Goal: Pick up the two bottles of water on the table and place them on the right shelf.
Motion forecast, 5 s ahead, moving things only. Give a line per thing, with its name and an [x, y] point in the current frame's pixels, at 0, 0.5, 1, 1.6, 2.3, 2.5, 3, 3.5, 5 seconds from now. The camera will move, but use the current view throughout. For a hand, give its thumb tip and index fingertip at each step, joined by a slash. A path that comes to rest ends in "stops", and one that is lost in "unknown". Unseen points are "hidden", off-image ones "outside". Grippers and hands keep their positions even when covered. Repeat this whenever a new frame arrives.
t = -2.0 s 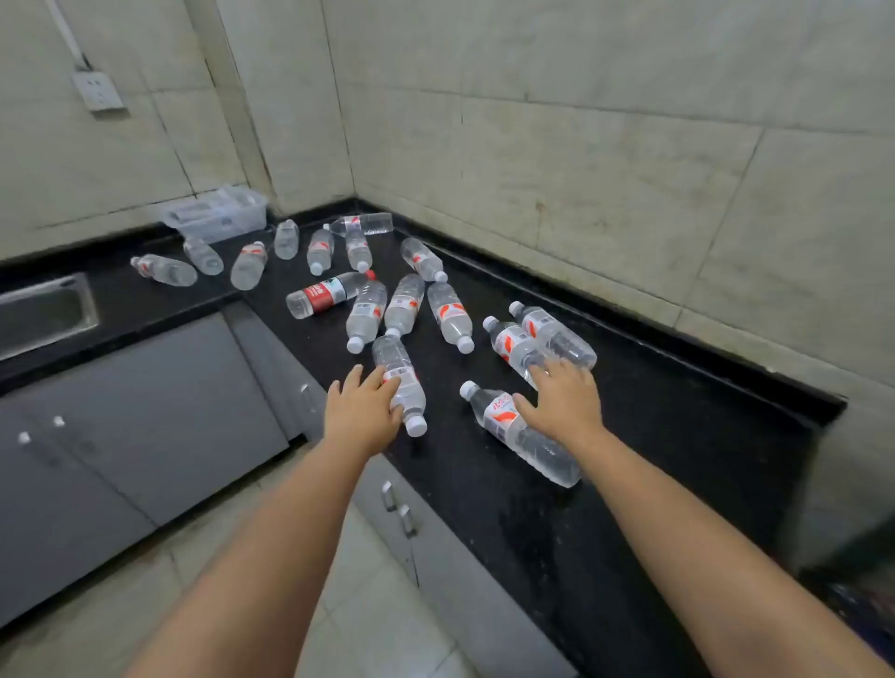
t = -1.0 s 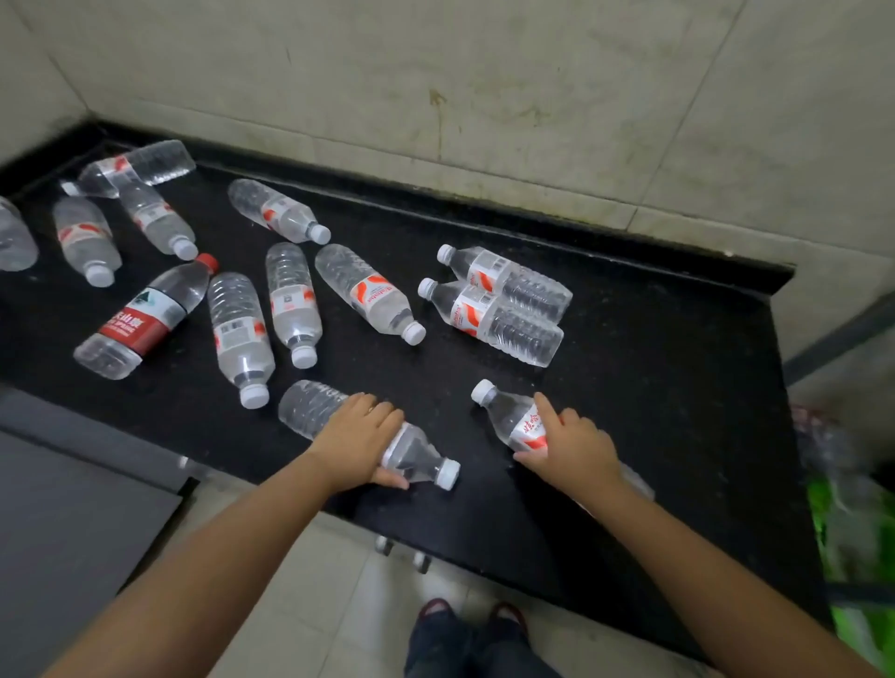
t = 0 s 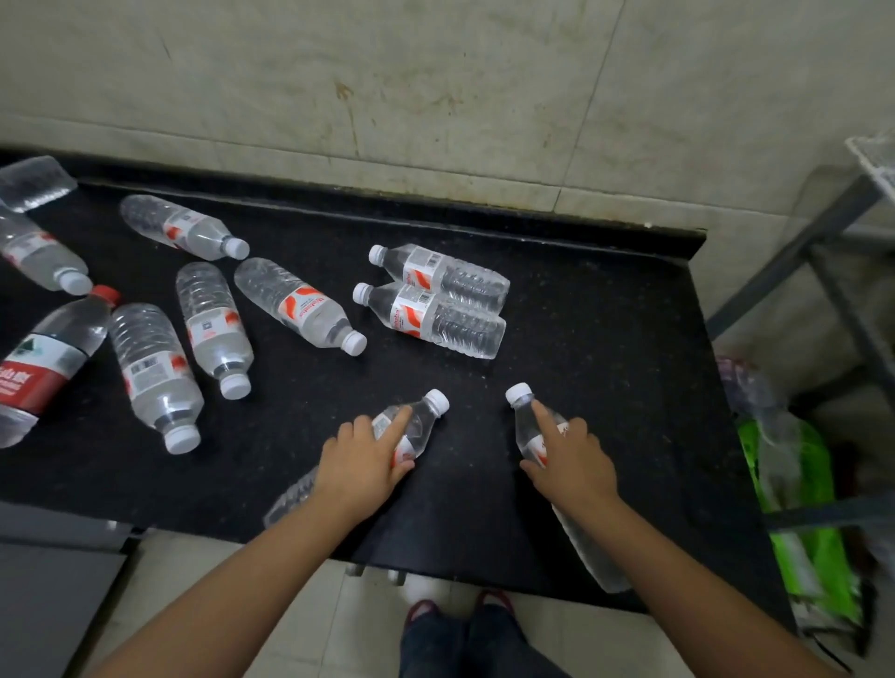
clear water bottle with white cap: [361, 459] [535, 381] outside outside outside outside outside outside outside
clear water bottle with white cap: [566, 485] [706, 453] outside outside outside outside outside outside outside
left hand: [412, 448]/[404, 394] [597, 358]/[576, 290] outside outside outside outside outside outside outside
right hand: [517, 455]/[533, 391] [672, 397]/[737, 329] outside outside outside outside outside outside outside

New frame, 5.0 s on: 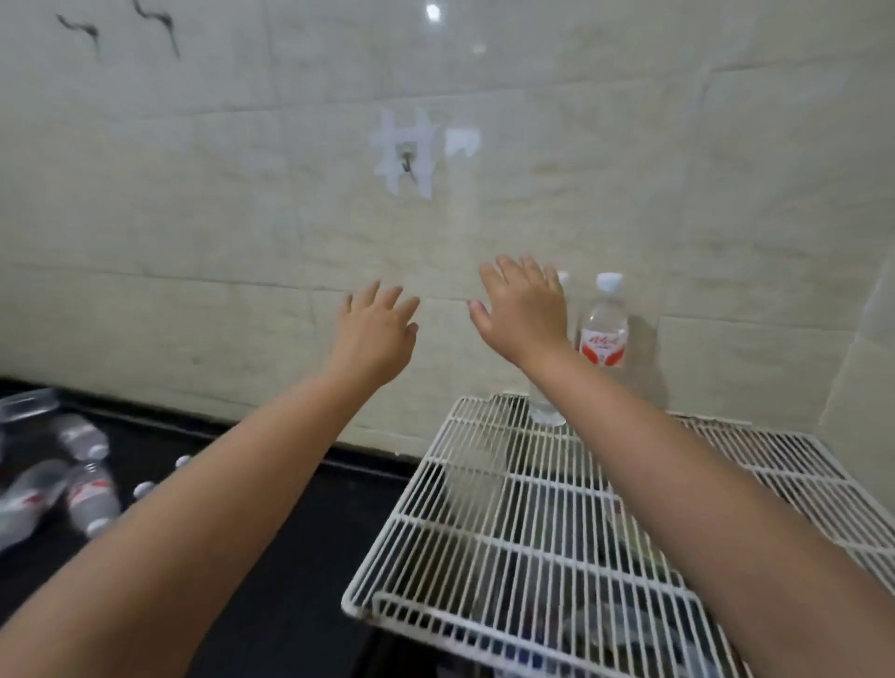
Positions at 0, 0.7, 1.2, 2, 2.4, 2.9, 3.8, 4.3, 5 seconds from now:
clear water bottle with white cap: [165, 515] [165, 515] [165, 515] [190, 510] [180, 558] [205, 551] [250, 584] [223, 587] [218, 600]
clear water bottle with white cap: [215, 480] [215, 480] [215, 480] [215, 480] [215, 480] [215, 480] [195, 497] [124, 561] [102, 588]
left hand: [412, 318]/[413, 288] outside outside [59, 536]/[82, 512] [106, 508]/[129, 487] [140, 487]/[156, 472] [212, 481]/[219, 492] [146, 553]/[176, 505] [131, 567]/[156, 523]
right hand: [475, 306]/[488, 276] [12, 613]/[68, 587] [15, 648]/[67, 592] [154, 515]/[177, 480] [141, 553]/[178, 519] [157, 538]/[206, 502] [235, 532]/[275, 514] [197, 548]/[240, 514] [186, 566]/[223, 523]

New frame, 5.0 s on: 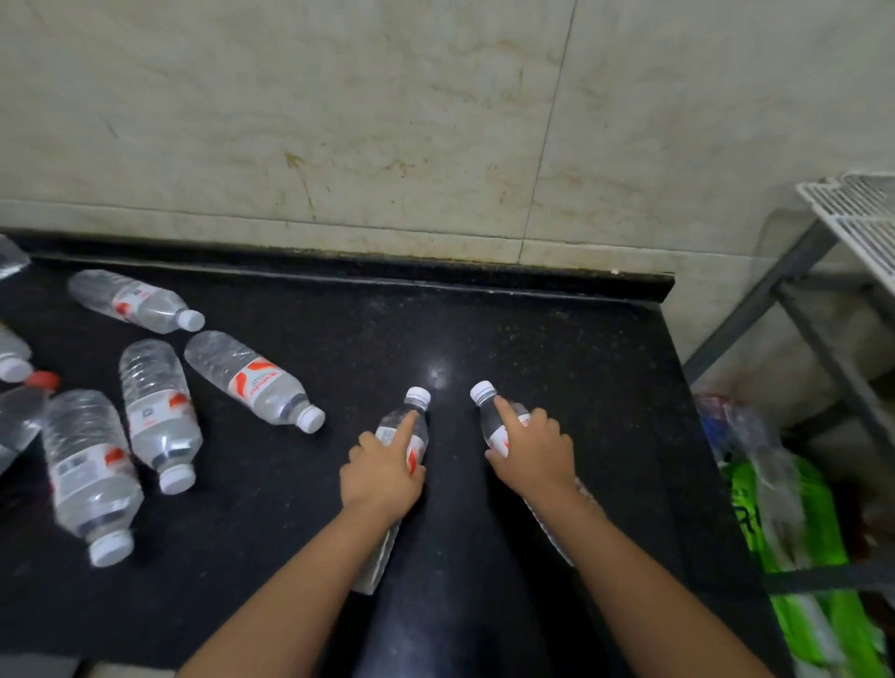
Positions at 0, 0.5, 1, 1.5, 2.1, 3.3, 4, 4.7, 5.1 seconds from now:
clear water bottle with white cap: [534, 468] [632, 617] hidden outside outside outside outside outside outside
clear water bottle with white cap: [392, 486] [412, 558] outside outside outside outside outside outside outside
left hand: [423, 459]/[409, 404] [455, 552]/[443, 467] outside outside outside outside outside outside outside
right hand: [487, 444]/[499, 389] [563, 551]/[599, 462] unknown

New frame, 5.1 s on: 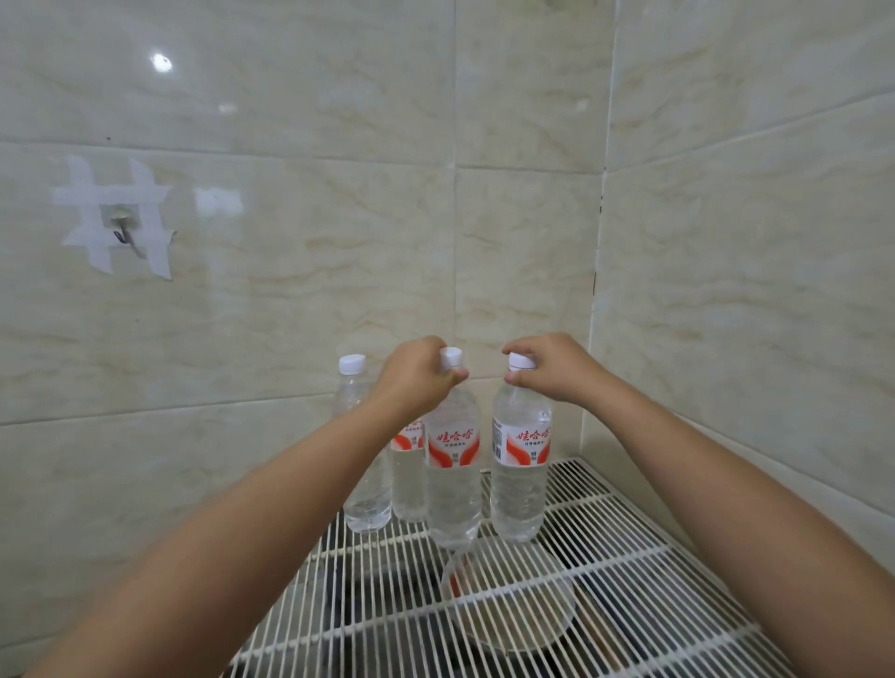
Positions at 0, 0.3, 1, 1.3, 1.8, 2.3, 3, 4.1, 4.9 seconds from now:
clear water bottle with white cap: [520, 450] [525, 428] [502, 430] [503, 429] [502, 426] stops
clear water bottle with white cap: [452, 450] [470, 426] [458, 431] stops
left hand: [464, 362]/[443, 360] [479, 354]/[460, 351] [465, 363]/[447, 353] [464, 369]/[456, 353] [430, 376]/[427, 366] [174, 514]/[174, 462] unknown
right hand: [503, 372]/[501, 344] [506, 360]/[505, 332] [484, 362]/[480, 339] [489, 359]/[483, 338] [490, 372]/[486, 336] [299, 440]/[317, 384] unknown

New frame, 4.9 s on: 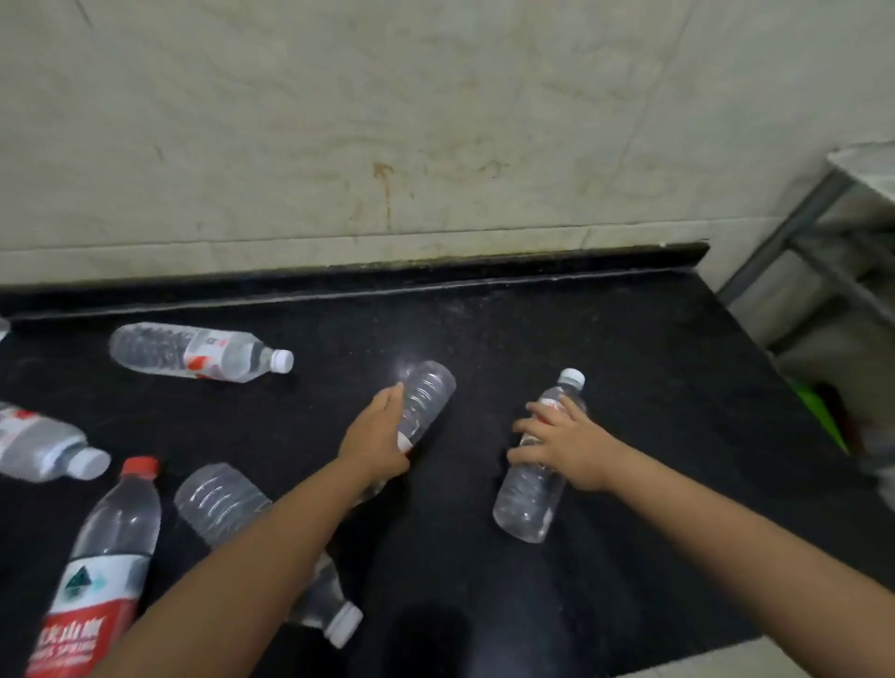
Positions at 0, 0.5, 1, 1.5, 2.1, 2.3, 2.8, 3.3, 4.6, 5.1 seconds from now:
clear water bottle with white cap: [541, 459] [554, 457] [561, 490] [562, 505] [623, 503] [754, 481] outside outside outside outside
clear water bottle with white cap: [399, 426] [413, 491] [416, 498] [418, 514] [481, 482] [592, 446] outside outside outside outside
left hand: [407, 457]/[399, 380] [448, 493]/[451, 513] [445, 493]/[427, 413] [467, 493]/[456, 429] [529, 458]/[518, 396] [646, 426]/[625, 350] outside outside outside outside
right hand: [549, 463]/[503, 450] [522, 438]/[526, 420] [526, 482]/[521, 415] [512, 491]/[517, 417] [583, 472]/[612, 401] [700, 457]/[758, 380] outside outside outside outside

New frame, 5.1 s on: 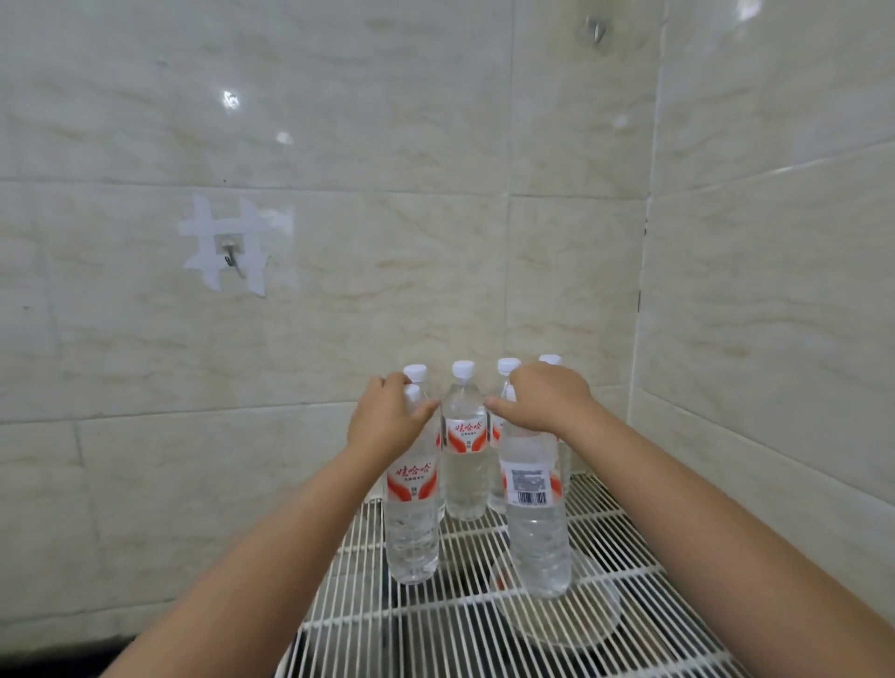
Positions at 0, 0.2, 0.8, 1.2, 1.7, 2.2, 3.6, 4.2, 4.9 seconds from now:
clear water bottle with white cap: [531, 492] [533, 496] [486, 463] [481, 460] [481, 461] [481, 463] hidden hidden hidden
clear water bottle with white cap: [411, 486] [412, 488] [433, 464] [430, 467] [431, 468] [430, 470] hidden hidden hidden
left hand: [435, 398]/[405, 379] [421, 407]/[409, 372] [441, 389]/[426, 359] [441, 394]/[429, 369] [440, 398]/[423, 362] [407, 400]/[392, 365] unknown
right hand: [484, 397]/[518, 408] [520, 420]/[494, 394] [475, 392]/[492, 392] [468, 389]/[484, 392] [467, 390]/[472, 379] [465, 395]/[484, 356] unknown

